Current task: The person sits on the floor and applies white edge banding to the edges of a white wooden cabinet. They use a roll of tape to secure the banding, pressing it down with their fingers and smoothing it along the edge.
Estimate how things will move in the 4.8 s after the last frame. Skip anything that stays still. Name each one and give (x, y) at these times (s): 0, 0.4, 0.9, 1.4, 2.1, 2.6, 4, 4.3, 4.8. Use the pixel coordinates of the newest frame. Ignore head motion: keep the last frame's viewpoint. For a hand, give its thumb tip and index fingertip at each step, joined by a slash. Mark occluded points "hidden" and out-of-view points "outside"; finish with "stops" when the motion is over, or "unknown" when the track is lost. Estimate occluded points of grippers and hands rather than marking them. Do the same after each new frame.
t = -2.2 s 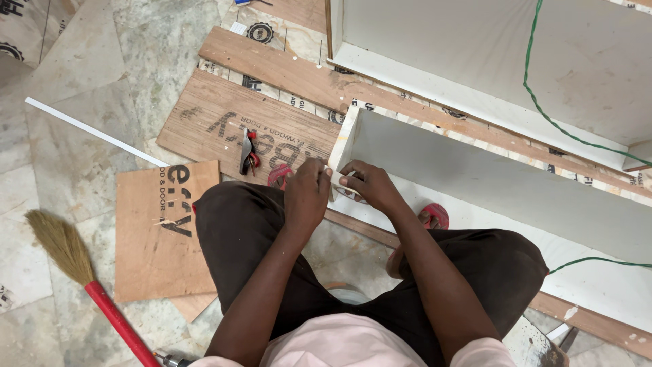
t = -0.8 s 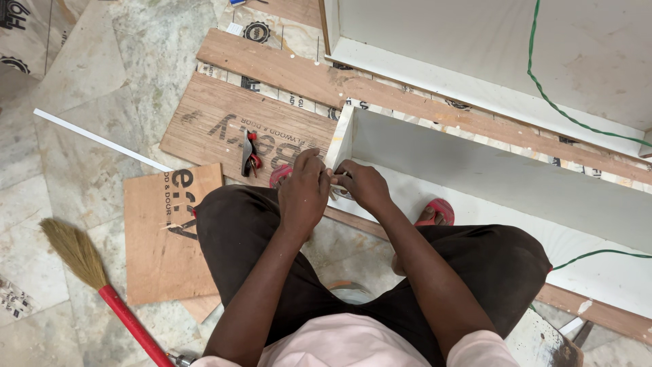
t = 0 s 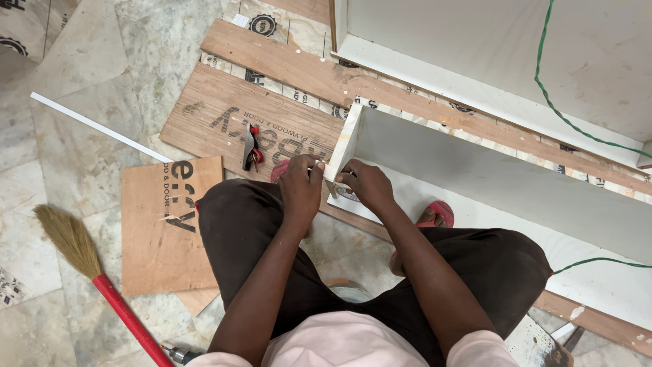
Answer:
roll of masking tape: (345, 188) (344, 189) (344, 190) (343, 191) (342, 190) (342, 189) (341, 230) (365, 186) (354, 186)
left hand: (321, 164)/(315, 167) (319, 165)/(317, 170) (322, 168)/(323, 175) (320, 169)/(316, 175) (317, 170)/(323, 169) (318, 173)/(321, 171) (341, 176)/(325, 177) (337, 179)/(321, 167) (335, 174)/(326, 172)
right hand: (340, 177)/(343, 177) (338, 178)/(343, 178) (338, 178)/(342, 179) (338, 178)/(341, 177) (336, 177)/(341, 178) (337, 178)/(341, 180) (336, 197)/(335, 207) (358, 169)/(366, 167) (346, 170)/(352, 166)

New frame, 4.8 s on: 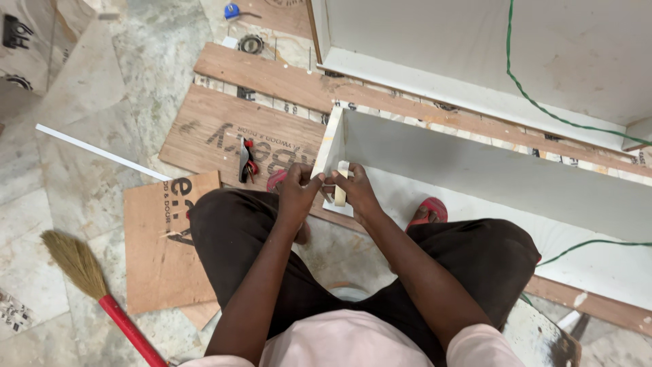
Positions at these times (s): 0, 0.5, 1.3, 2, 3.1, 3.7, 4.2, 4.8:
roll of masking tape: (341, 187) (342, 187) (351, 183) (345, 161) (353, 157) (358, 160) (359, 154) (364, 149)
left hand: (322, 175)/(313, 174) (321, 157)/(314, 156) (324, 161)/(318, 154) (323, 146)/(320, 147) (326, 157)/(322, 149) (331, 132)/(321, 130) (331, 132)/(316, 126) (318, 164)/(312, 155)
right hand: (333, 171)/(339, 168) (335, 171)/(342, 168) (345, 170)/(352, 165) (332, 169)/(344, 150) (344, 159)/(358, 143) (350, 162)/(364, 147) (351, 157)/(365, 142) (355, 148)/(370, 134)

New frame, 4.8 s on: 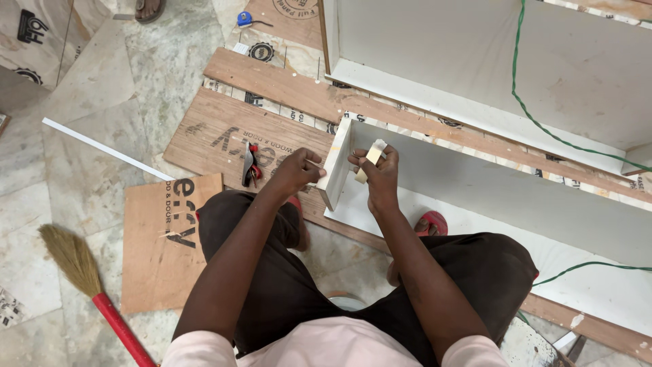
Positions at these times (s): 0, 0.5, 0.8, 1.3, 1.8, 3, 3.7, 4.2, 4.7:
left hand: (325, 173)/(318, 163) (340, 136)/(327, 139) (333, 153)/(324, 142) (335, 138)/(325, 134) (314, 132)/(310, 146) (334, 152)/(322, 151) (338, 148)/(322, 151) (318, 118)/(313, 144) (344, 128)/(328, 131)
right hand: (362, 159)/(377, 145) (358, 161)/(371, 149) (362, 160)/(373, 149) (362, 160)/(372, 150) (355, 152)/(363, 136) (369, 147)/(381, 136) (370, 149)/(381, 138) (366, 154)/(378, 143) (370, 159)/(381, 149)

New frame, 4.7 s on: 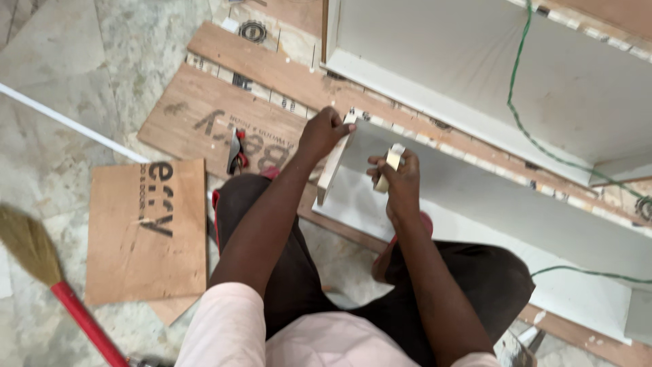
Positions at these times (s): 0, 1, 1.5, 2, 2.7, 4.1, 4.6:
roll of masking tape: (389, 167) (374, 144) (364, 153) (365, 155) (365, 148) (373, 152) (374, 153)
left hand: (355, 126)/(336, 127) (343, 116)/(341, 110) (339, 115)/(338, 121) (348, 133)/(343, 118) (358, 136)/(353, 127) (336, 130)/(332, 131) (336, 131)/(332, 131)
right hand: (382, 161)/(393, 152) (359, 152)/(378, 133) (352, 155)/(368, 140) (357, 164)/(363, 137) (357, 154)/(369, 125) (359, 141)/(360, 141) (359, 141)/(360, 146)

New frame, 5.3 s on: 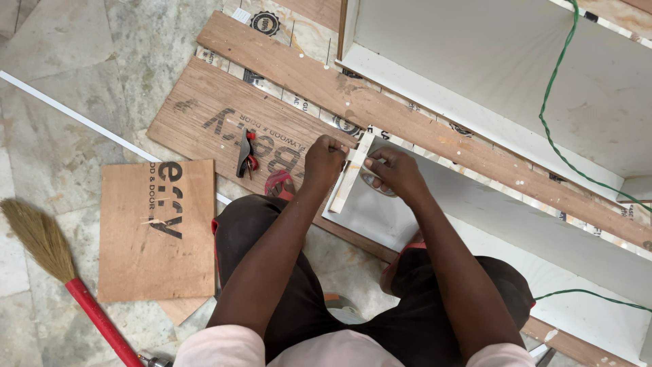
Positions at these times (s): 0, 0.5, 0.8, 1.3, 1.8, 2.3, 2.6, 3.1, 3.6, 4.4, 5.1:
roll of masking tape: (380, 179) (373, 185) (374, 185) (374, 186) (372, 191) (363, 186) (356, 190) (377, 183) (381, 180) (380, 173) (366, 180)
left hand: (347, 149)/(341, 148) (350, 160)/(347, 157) (348, 159)/(344, 159) (368, 157)/(347, 151) (359, 160)/(346, 150) (369, 157)/(345, 152) (358, 140)/(350, 148) (335, 164)/(338, 165) (378, 170)/(372, 155) (372, 160)/(365, 163) (335, 154)/(326, 162)
right hand: (367, 161)/(369, 164) (361, 164)/(366, 165) (363, 164)/(365, 165) (364, 162)/(362, 163) (365, 167)/(364, 168) (374, 156)/(360, 168) (359, 164)/(354, 170) (369, 186)/(372, 168) (370, 191)/(367, 162) (376, 179)/(383, 139) (353, 172)/(358, 170)

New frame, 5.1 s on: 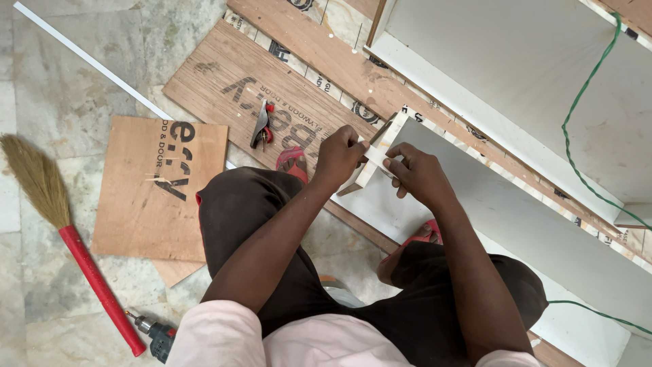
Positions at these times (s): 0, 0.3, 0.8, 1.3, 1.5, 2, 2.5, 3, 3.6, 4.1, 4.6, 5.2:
roll of masking tape: (397, 171) (398, 172) (397, 173) (397, 175) (397, 177) (395, 179) (393, 183) (383, 188) (382, 187) (382, 189) (379, 191) (363, 209)
left hand: (367, 143)/(357, 149) (368, 144)/(358, 151) (368, 145)/(359, 151) (369, 145)/(359, 152) (369, 146)/(360, 152) (368, 148)/(359, 153) (366, 149)/(356, 154) (365, 156)/(359, 163) (363, 158)/(359, 156) (378, 161)/(364, 152) (375, 169)/(359, 150) (363, 160)/(361, 151)
right hand: (386, 161)/(389, 161) (386, 161)/(389, 162) (386, 163)/(388, 165) (387, 164)/(387, 168) (387, 165)/(386, 168) (386, 166)/(385, 171) (384, 166)/(385, 170) (375, 165)/(376, 168) (375, 163)/(375, 164) (375, 163)/(372, 165) (373, 165)/(368, 170) (363, 179)/(361, 184)

